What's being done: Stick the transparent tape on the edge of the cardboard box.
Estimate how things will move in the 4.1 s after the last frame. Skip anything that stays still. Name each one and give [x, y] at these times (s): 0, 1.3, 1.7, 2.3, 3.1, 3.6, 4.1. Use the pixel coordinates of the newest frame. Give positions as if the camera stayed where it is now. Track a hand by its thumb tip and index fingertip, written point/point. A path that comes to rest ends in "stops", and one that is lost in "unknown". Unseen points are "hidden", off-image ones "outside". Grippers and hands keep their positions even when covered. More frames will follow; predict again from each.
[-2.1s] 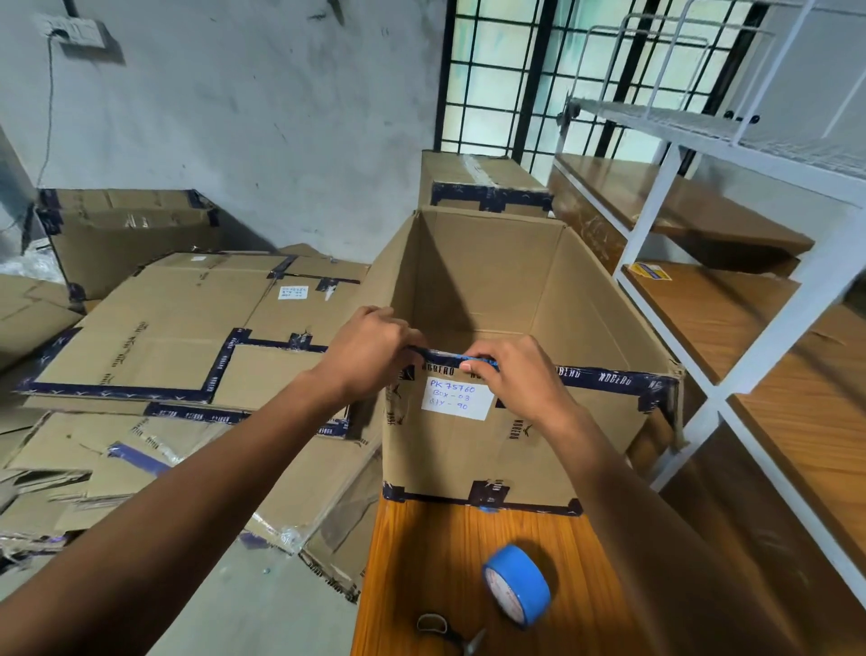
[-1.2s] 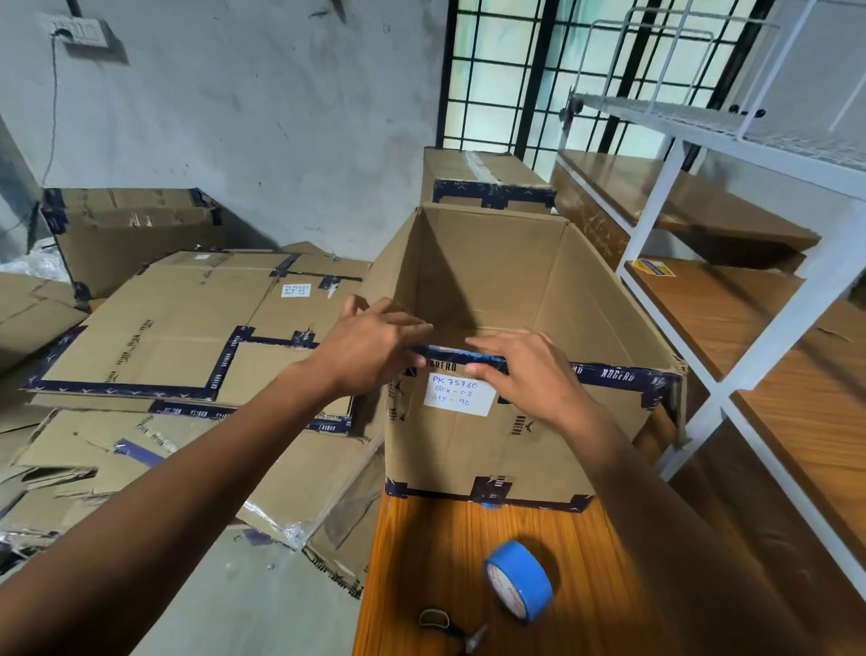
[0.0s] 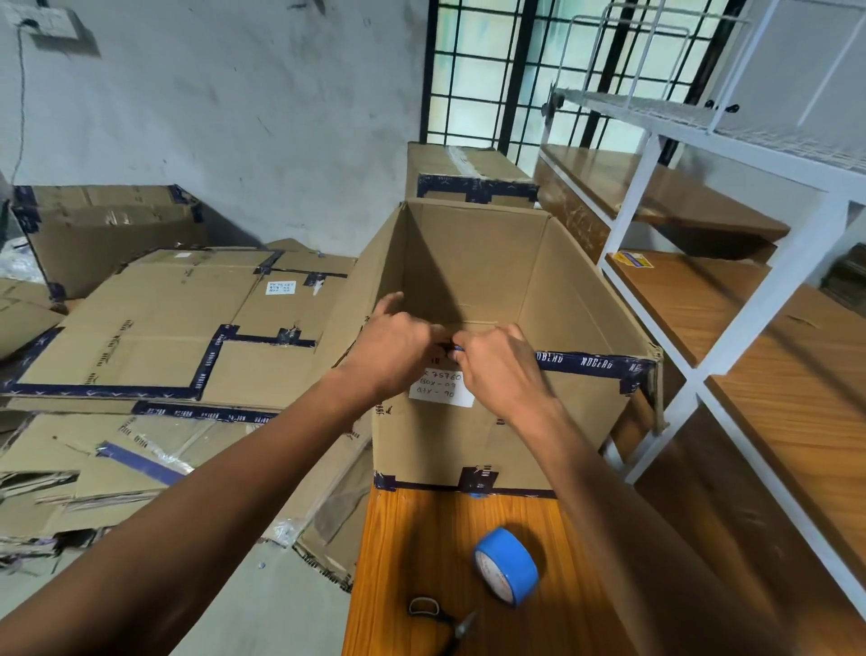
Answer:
left hand: [421, 346]/[439, 337] [417, 348]/[415, 338] [393, 345]/[391, 334] [440, 343]/[435, 337] [412, 346]/[406, 341] [396, 346]/[392, 339] [440, 361]/[438, 342]
right hand: [457, 346]/[460, 348] [461, 354]/[463, 352] [476, 357]/[479, 353] [450, 344]/[451, 340] [473, 351]/[473, 353] [490, 355]/[489, 351] [443, 354]/[448, 341]

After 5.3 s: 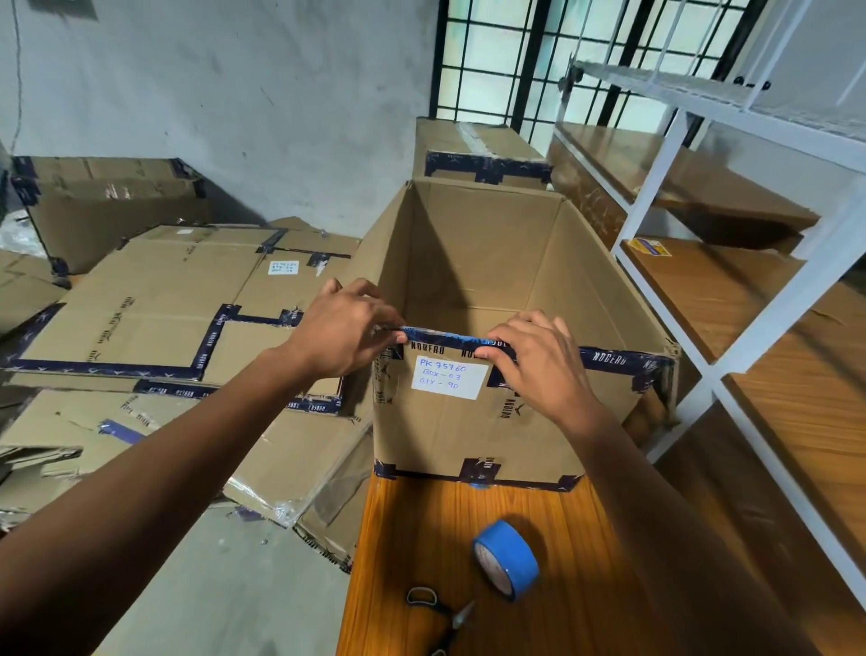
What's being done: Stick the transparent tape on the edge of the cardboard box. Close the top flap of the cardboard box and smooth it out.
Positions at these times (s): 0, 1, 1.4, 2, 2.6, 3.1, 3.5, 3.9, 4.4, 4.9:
left hand: [404, 335]/[399, 327] [417, 331]/[421, 327] [427, 351]/[419, 323] [406, 328]/[407, 305] [403, 265]/[387, 253] [416, 260]/[402, 254] [419, 263]/[407, 268] [418, 268]/[406, 273] [415, 264]/[402, 267] [393, 261]/[392, 262]
right hand: [484, 345]/[491, 342] [485, 347]/[482, 347] [513, 323]/[532, 358] [541, 360]/[564, 374] [574, 202]/[587, 240] [566, 233]/[603, 212] [545, 306]/[579, 279] [545, 311]/[576, 279] [548, 312]/[571, 281] [548, 316]/[563, 290]

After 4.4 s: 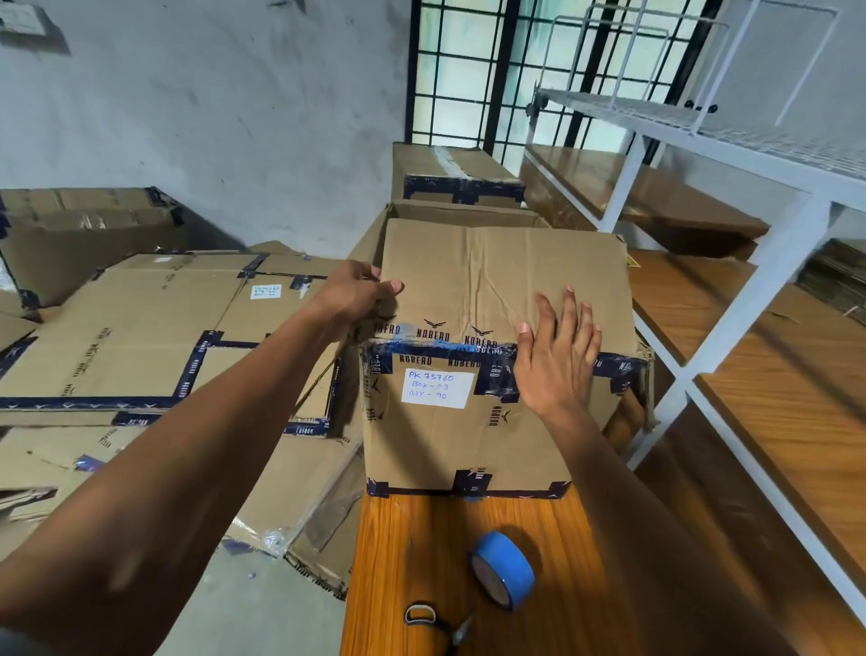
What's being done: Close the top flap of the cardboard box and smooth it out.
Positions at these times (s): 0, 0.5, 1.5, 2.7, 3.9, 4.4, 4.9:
open cardboard box with dark tape and white label: [490, 348] [489, 347] [487, 344] [449, 286] [455, 285] [459, 289] [458, 305]
left hand: [400, 284]/[387, 288] [379, 282]/[377, 282] [435, 269]/[430, 291] [421, 199]/[408, 193] [378, 153]/[402, 177] [403, 204]/[406, 198] [390, 231]/[382, 228]
right hand: [528, 324]/[547, 294] [528, 328]/[541, 303] [505, 302]/[525, 354] [508, 203]/[526, 205] [574, 193]/[545, 207] [531, 219]/[532, 210] [537, 253]/[529, 238]

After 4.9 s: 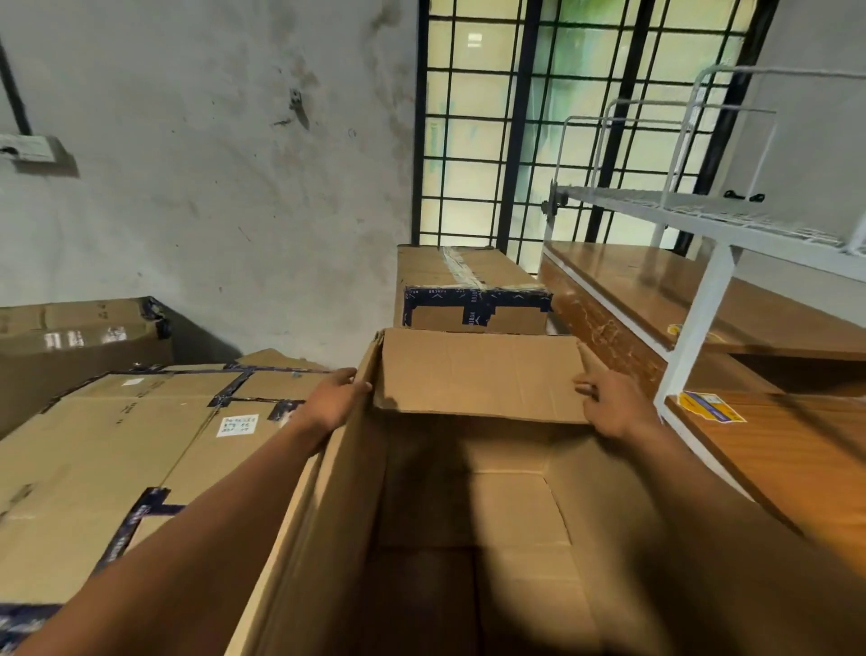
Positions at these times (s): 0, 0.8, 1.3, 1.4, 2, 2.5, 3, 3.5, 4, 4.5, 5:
open cardboard box with dark tape and white label: [474, 494] outside outside outside outside outside outside outside outside outside outside
left hand: [369, 385]/[361, 376] [299, 627]/[308, 570] outside outside outside outside outside outside outside outside/[363, 651] outside/[486, 651]
right hand: [586, 405]/[571, 381] [478, 607]/[450, 599] outside outside outside outside outside outside/[801, 545] outside outside outside

